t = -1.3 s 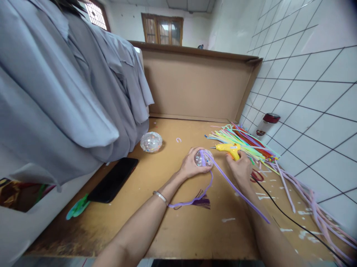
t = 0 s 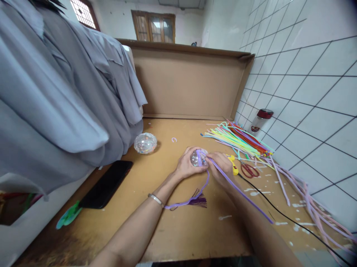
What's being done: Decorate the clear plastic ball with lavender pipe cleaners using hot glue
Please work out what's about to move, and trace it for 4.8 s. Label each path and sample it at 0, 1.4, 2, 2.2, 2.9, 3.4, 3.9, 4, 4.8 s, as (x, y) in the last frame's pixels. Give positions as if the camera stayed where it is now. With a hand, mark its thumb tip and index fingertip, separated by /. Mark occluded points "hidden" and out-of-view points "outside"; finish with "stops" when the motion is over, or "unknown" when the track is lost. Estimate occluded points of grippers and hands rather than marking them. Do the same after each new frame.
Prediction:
long lavender pipe cleaner: (228, 178) (226, 180) (223, 183) (221, 185) (219, 187) (218, 188) (218, 187) (218, 187) (202, 181)
right hand: (208, 159)/(204, 158) (204, 162)/(200, 163) (202, 163)/(199, 164) (202, 164)/(198, 164) (201, 164)/(199, 164) (201, 164)/(198, 163) (201, 164)/(199, 163) (201, 164)/(198, 162) (209, 160)/(206, 151)

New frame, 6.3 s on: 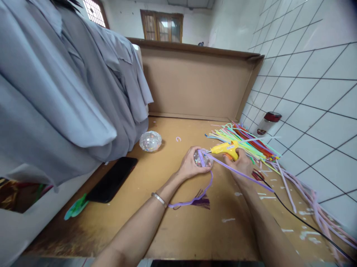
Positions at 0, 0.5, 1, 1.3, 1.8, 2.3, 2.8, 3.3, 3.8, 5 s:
yellow hot glue gun: (227, 148) (226, 149) (227, 149) (226, 149) (226, 149) (227, 150) (229, 155) (225, 160) (237, 165) (237, 165)
long lavender pipe cleaner: (230, 169) (230, 175) (232, 174) (233, 172) (230, 176) (232, 175) (233, 175) (233, 180) stops
right hand: (227, 155)/(233, 152) (225, 155)/(231, 152) (226, 155)/(232, 151) (226, 155)/(232, 152) (227, 156)/(232, 152) (226, 156)/(232, 153) (228, 159)/(235, 158) (220, 160)/(225, 153) (213, 161)/(209, 161) (210, 163)/(207, 163)

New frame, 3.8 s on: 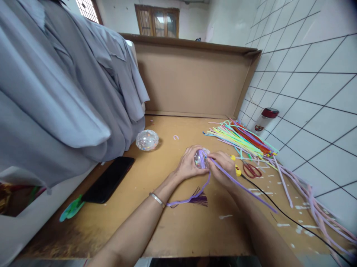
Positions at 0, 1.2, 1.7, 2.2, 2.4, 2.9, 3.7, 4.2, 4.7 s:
long lavender pipe cleaner: (230, 177) (229, 177) (228, 177) (228, 178) (228, 178) (228, 178) (226, 180) (223, 183) (219, 184)
right hand: (210, 158)/(206, 158) (207, 160)/(204, 161) (207, 160)/(203, 160) (206, 160)/(203, 161) (206, 160)/(203, 161) (207, 160)/(203, 160) (207, 160)/(203, 161) (206, 162)/(202, 162) (207, 164)/(201, 164)

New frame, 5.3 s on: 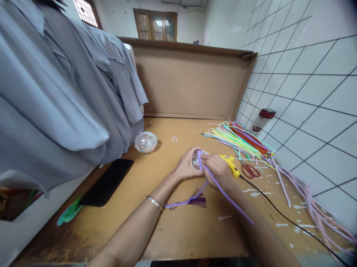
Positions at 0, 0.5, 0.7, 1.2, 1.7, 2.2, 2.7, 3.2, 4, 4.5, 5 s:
right hand: (205, 165)/(199, 165) (205, 165)/(200, 165) (205, 165)/(199, 165) (205, 165)/(200, 165) (205, 165)/(198, 164) (204, 165)/(199, 164) (205, 164)/(200, 164) (204, 166)/(199, 163) (204, 164)/(200, 162) (204, 164)/(199, 159) (206, 163)/(202, 156)

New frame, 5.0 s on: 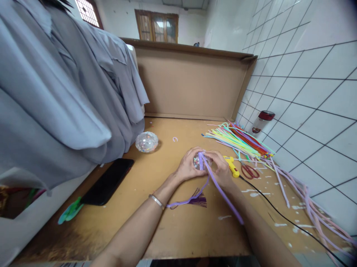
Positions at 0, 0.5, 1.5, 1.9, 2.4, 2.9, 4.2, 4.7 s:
yellow hot glue gun: (230, 163) (223, 159) (223, 147) (221, 147) (221, 146) (221, 147) (221, 147) (225, 153)
long lavender pipe cleaner: (215, 182) (214, 142) (219, 161) (220, 162) (220, 163) stops
left hand: (207, 171)/(204, 152) (202, 161)/(192, 147) (206, 166)/(198, 149) stops
right hand: (206, 163)/(203, 156) (220, 161)/(231, 161) (222, 153)/(227, 149) (221, 153)/(226, 149) (221, 153)/(226, 149) (221, 154)/(226, 149) (221, 153)/(226, 150) (223, 157)/(230, 156)

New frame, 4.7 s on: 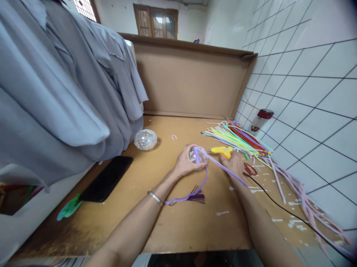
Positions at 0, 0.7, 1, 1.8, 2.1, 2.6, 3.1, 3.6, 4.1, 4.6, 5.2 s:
yellow hot glue gun: (224, 151) (230, 158) stops
long lavender pipe cleaner: (218, 163) (218, 168) (219, 168) (218, 170) (216, 171) (216, 171) (207, 175) (212, 176) (212, 174) stops
right hand: (222, 154)/(229, 154) (206, 161)/(204, 152) (208, 158)/(203, 155) (203, 160)/(199, 159) (203, 160)/(199, 160) (203, 161)/(198, 159) (198, 164)/(194, 162) (201, 165)/(198, 165) stops

